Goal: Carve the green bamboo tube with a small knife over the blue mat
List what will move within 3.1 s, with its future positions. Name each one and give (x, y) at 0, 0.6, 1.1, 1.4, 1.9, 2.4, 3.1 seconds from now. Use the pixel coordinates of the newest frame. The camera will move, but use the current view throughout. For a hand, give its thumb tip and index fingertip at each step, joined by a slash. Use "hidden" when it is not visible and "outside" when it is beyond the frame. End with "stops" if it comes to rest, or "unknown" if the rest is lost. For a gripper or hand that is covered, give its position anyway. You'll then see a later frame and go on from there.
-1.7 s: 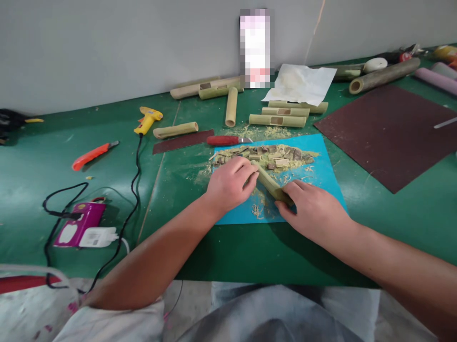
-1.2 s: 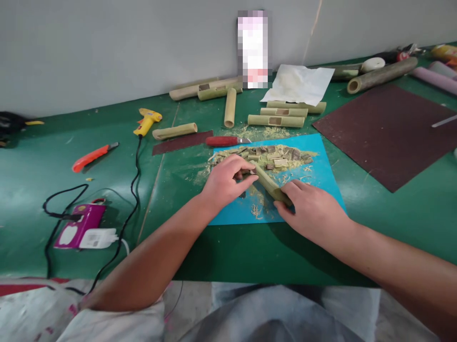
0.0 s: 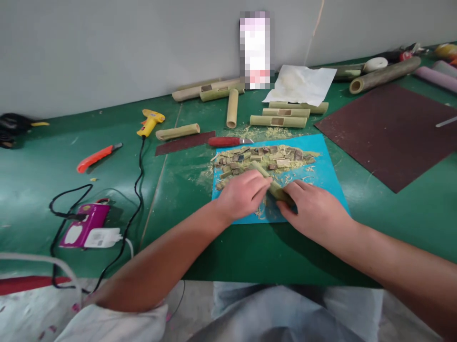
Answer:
small carving blade: hidden hidden hidden (243, 166) (252, 168) (259, 169) hidden
left hand: (266, 180)/(269, 180) (264, 179)/(265, 180) (259, 174)/(261, 176) (242, 166)/(246, 169) (254, 169)/(256, 170) (259, 170)/(265, 168) (270, 181)/(272, 178)

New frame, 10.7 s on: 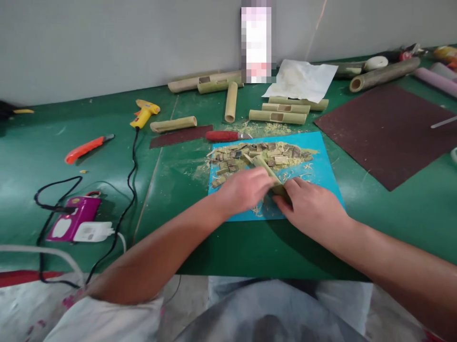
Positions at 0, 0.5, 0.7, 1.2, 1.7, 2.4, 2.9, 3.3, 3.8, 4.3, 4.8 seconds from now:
left hand: (269, 177)/(269, 181) (269, 180)/(266, 183) (269, 180)/(268, 184) (265, 173)/(267, 172) (257, 164)/(259, 163) (267, 177)/(266, 180) (271, 184)/(268, 190) (264, 170)/(263, 175) (261, 167)/(260, 173) (265, 171)/(264, 177) (269, 179)/(266, 186)

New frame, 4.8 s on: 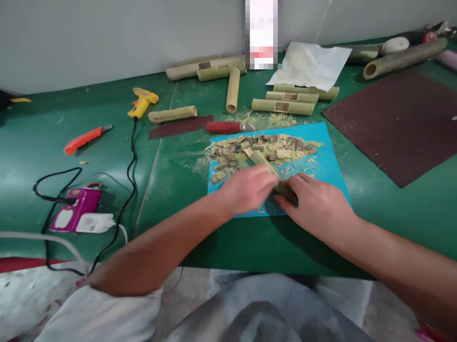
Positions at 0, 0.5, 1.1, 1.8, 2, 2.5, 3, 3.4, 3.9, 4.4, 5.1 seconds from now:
left hand: (272, 174)/(269, 181) (272, 176)/(268, 184) (271, 175)/(269, 181) (271, 177)/(267, 183) (269, 174)/(266, 179) (269, 173)/(269, 177) (258, 155)/(259, 160) (258, 156)/(260, 159) stops

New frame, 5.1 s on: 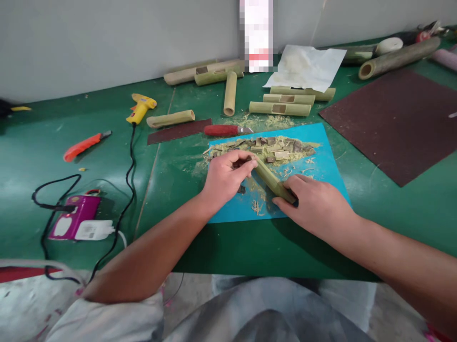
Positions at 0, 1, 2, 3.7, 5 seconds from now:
left hand: (255, 162)/(257, 161) (251, 157)/(254, 156) (260, 165)/(264, 164) (264, 169)/(265, 172) (255, 160)/(258, 157)

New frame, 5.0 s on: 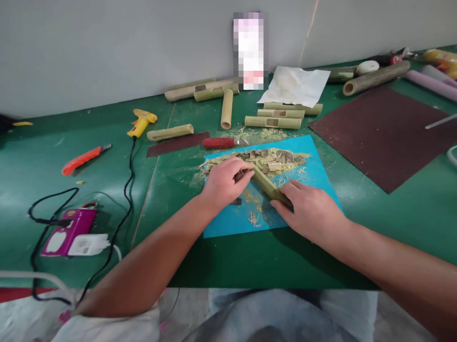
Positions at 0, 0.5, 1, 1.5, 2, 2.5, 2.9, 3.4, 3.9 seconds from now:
green bamboo tube: (270, 187) (269, 185) (270, 188) (270, 187) (269, 186) (270, 187) (268, 186) (275, 187) (267, 177)
left hand: (251, 171)/(254, 168) (261, 177)/(260, 182) (261, 178)/(261, 182) (262, 180)/(262, 184) (264, 184)/(263, 191) (260, 179)/(261, 183) (255, 173)/(256, 178) (249, 174)/(252, 175) (249, 172)/(252, 170)
right hand: (276, 200)/(284, 202) (276, 200)/(284, 201) (276, 200)/(284, 201) (276, 202)/(284, 202) (276, 202)/(284, 203) (276, 202)/(286, 203) (276, 202)/(285, 202) (287, 194)/(291, 195) (270, 186)/(273, 175)

